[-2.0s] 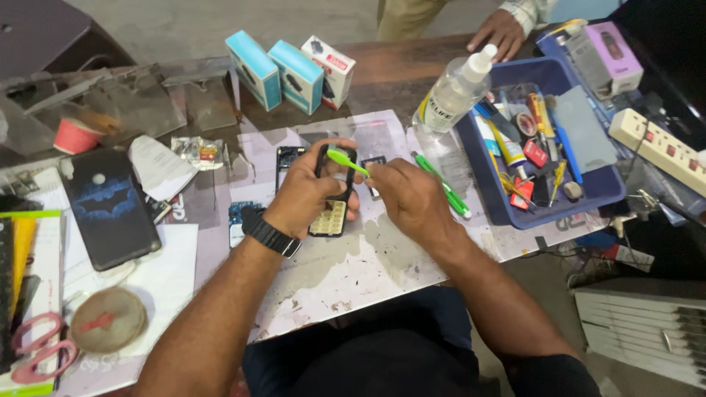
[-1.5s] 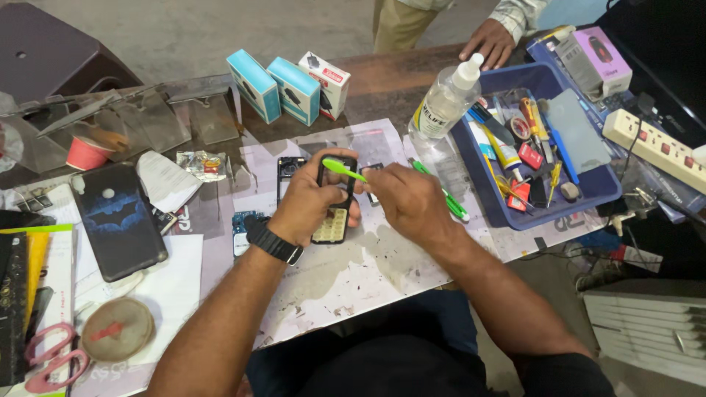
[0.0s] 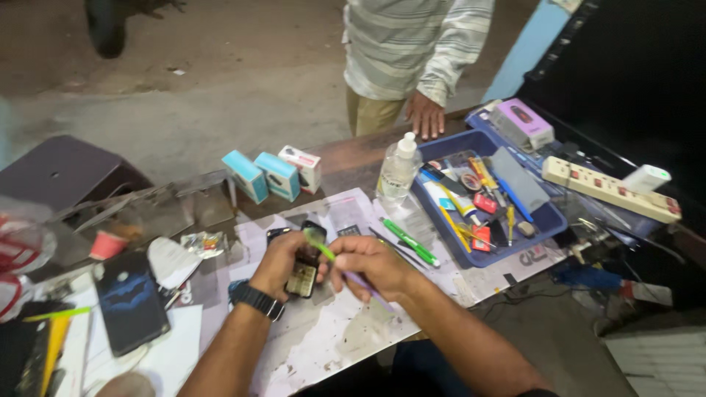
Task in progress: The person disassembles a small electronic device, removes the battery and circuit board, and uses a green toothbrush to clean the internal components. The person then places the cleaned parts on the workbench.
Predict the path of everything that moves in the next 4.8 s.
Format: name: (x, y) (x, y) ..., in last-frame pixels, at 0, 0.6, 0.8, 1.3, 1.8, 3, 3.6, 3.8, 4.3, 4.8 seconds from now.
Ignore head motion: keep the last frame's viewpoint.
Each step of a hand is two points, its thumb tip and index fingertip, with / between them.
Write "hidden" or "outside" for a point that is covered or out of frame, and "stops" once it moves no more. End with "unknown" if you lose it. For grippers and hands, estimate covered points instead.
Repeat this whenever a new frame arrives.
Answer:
black phone front cover with keypad: (304, 265) (300, 252) (293, 251) (292, 249) (299, 244) (296, 230) (296, 228) (299, 226) (321, 250) (337, 275)
green and purple toothbrush: (349, 273) (361, 265) (360, 271) (358, 257) (358, 259) (329, 267) (337, 252) (341, 251) (378, 229) (378, 237)
left hand: (307, 234)/(317, 246) (298, 223)/(308, 230) (262, 210)/(305, 220) (291, 227)/(303, 231) (293, 218)/(297, 241) (270, 208)/(308, 212) (270, 205)/(310, 214) (272, 203)/(312, 212) (313, 243)/(305, 218) (308, 230)/(296, 219)
right hand: (338, 258)/(326, 263) (347, 250)/(330, 244) (346, 255)/(321, 247) (350, 237)/(334, 239) (352, 238)/(338, 235) (341, 277)/(329, 264) (341, 261)/(335, 252) (339, 262)/(335, 251) (371, 241)/(377, 221) (367, 250)/(375, 233)

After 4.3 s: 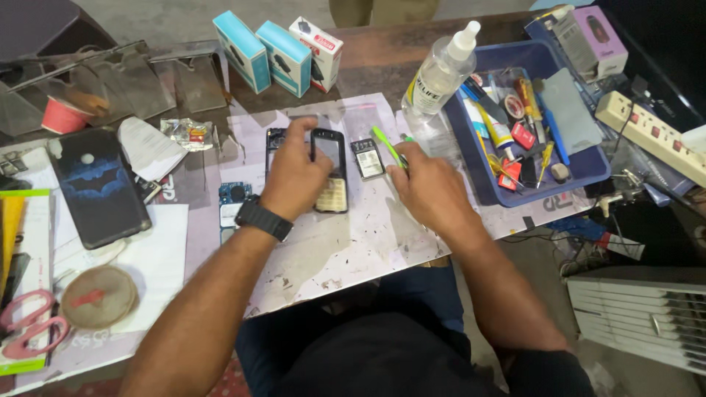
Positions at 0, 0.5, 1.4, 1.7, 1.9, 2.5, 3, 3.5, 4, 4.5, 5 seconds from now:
black phone front cover with keypad: (329, 171) (344, 202) (331, 194) (331, 192) (336, 174) (343, 193) (312, 159) (305, 141) stops
blue circuit board: (233, 212) (233, 212) (218, 222) (221, 217) (221, 216) (186, 219) (207, 221) (200, 216) (208, 218) (216, 214) (258, 217)
phone battery with white label: (367, 159) (367, 159) (367, 159) (367, 159) (367, 159) (367, 159) (358, 151) (348, 143) (342, 154) stops
left hand: (322, 160)/(315, 129) (320, 145)/(306, 128) (241, 222)/(201, 210) (241, 223)/(205, 213) (234, 218)/(216, 214) (195, 210)/(196, 192) (215, 208)/(212, 188) (204, 205)/(205, 189) (212, 207)/(211, 190) (224, 205)/(221, 187) (266, 205)/(270, 193)
right hand: (389, 170)/(400, 148) (382, 180)/(394, 161) (326, 236)/(323, 204) (326, 206)/(321, 187) (305, 221)/(294, 199) (343, 228)/(362, 188) (309, 179)/(335, 152) (340, 158)/(352, 140) (293, 211)/(287, 178) (310, 214)/(317, 164) (322, 224)/(324, 166)

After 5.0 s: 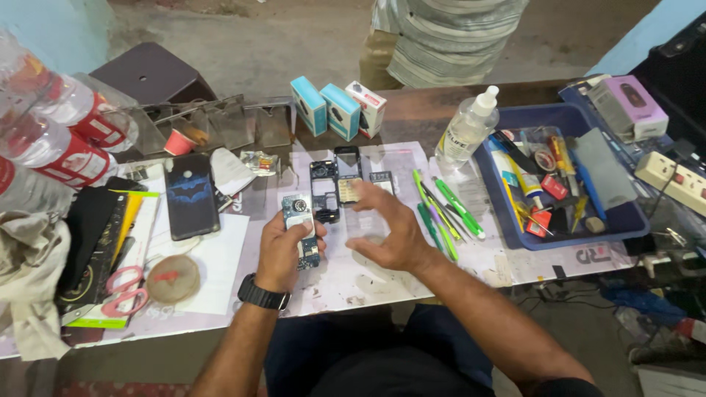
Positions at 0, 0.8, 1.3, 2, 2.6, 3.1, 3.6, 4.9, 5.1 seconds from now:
blue circuit board: (301, 230) (304, 246) (315, 246) (322, 246) (321, 246) (322, 246) stops
green utility knife: (458, 207) (458, 207) (458, 207) (458, 207) (458, 207) (458, 207) (458, 207) (443, 191) (447, 188)
dark metal tweezers: (443, 212) (443, 212) (443, 212) (434, 205) (442, 198) (452, 205) (411, 227) (398, 226) (398, 226)
small silver metal shield plate: hidden (299, 265) (310, 265) (317, 265) (315, 264) (317, 265) stops
left hand: (309, 224)/(313, 215) (282, 225)/(319, 223) (288, 228)/(325, 228) (302, 227)/(331, 235) (297, 225)/(329, 229) (299, 226)/(330, 232) (316, 229)/(339, 239) (307, 229)/(329, 226) (311, 229)/(333, 225)
right hand: (351, 240)/(357, 191) (447, 213)/(444, 204) (469, 193)/(463, 184) (440, 214)/(441, 207) (447, 217)/(447, 199) (451, 213)/(447, 211) (400, 226)/(401, 213) (446, 197)/(448, 186) (448, 198)/(451, 182)

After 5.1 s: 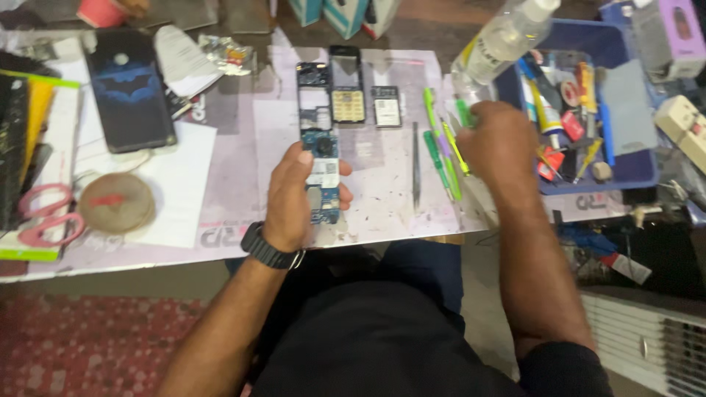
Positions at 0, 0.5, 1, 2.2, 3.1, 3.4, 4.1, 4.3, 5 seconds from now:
green utility knife: (467, 117) (378, 195) (391, 203) (388, 204) (388, 192) (390, 210) (389, 201) stops
left hand: (304, 152)/(330, 149) (279, 149)/(320, 150) (286, 150)/(325, 148) (294, 154)/(323, 146) stops
right hand: (465, 130)/(473, 111) (389, 192)/(368, 172) (404, 202)/(388, 163) (362, 205)/(362, 192) (368, 193)/(362, 188) (362, 207)/(362, 194) (368, 202)/(365, 191) stops

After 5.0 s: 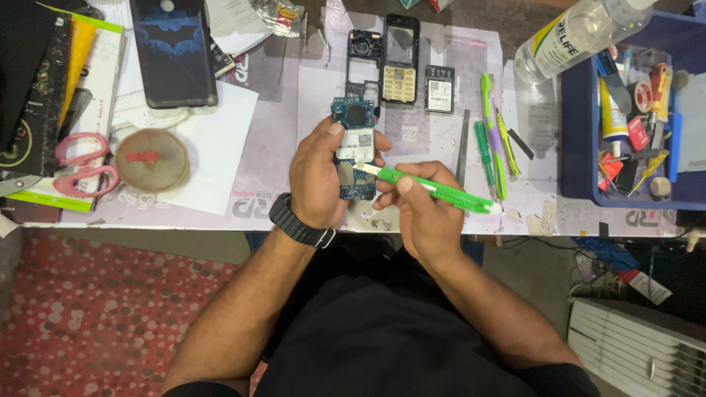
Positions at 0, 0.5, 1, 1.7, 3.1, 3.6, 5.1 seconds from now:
green utility knife: (435, 190) (431, 184) (428, 216) (431, 197) (435, 195) (427, 180) (429, 179)
right hand: (406, 182)/(403, 169) (405, 177)/(400, 171) (390, 200)/(393, 189) (400, 188)/(397, 181) (401, 182)/(400, 173) (402, 174)/(396, 172) (405, 169)/(398, 165)

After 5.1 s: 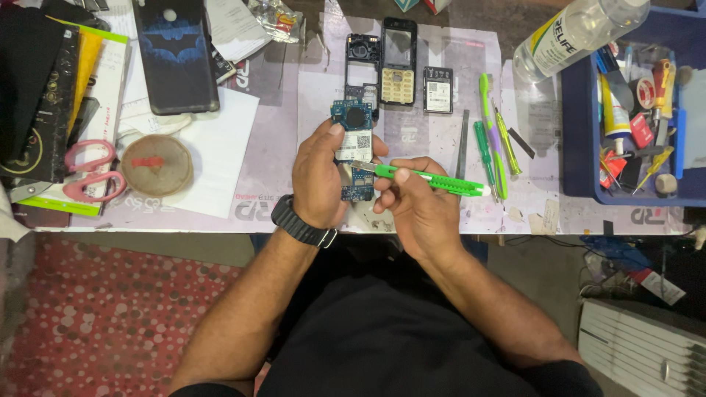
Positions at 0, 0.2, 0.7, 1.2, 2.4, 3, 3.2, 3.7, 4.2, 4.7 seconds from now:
blue circuit board: (354, 150) (354, 149) (345, 141) (334, 126) (348, 163) (350, 165) (342, 169) (343, 171) (348, 174) (349, 177)
green utility knife: (428, 180) (427, 180) (430, 204) (399, 198) (440, 203) (437, 171) (450, 182) (453, 174) (456, 149) (453, 156)
small silver metal shield plate: (345, 173) (362, 180) (360, 188) hidden hidden hidden hidden hidden hidden hidden
left hand: (333, 127)/(365, 127) (333, 128)/(363, 126) (319, 122)/(353, 122) (308, 112)/(337, 95) (330, 142)/(361, 137) (338, 143)/(361, 140) (331, 144)/(355, 141) (338, 152)/(357, 142) (335, 152)/(360, 152) (336, 154)/(361, 157)
right hand: (404, 171)/(397, 167) (402, 174)/(397, 168) (398, 188)/(403, 172) (366, 188)/(385, 154) (401, 183)/(410, 170) (405, 165)/(405, 150) (410, 174)/(414, 156) (406, 179)/(409, 162) (411, 157)/(415, 140) (408, 167)/(410, 152)

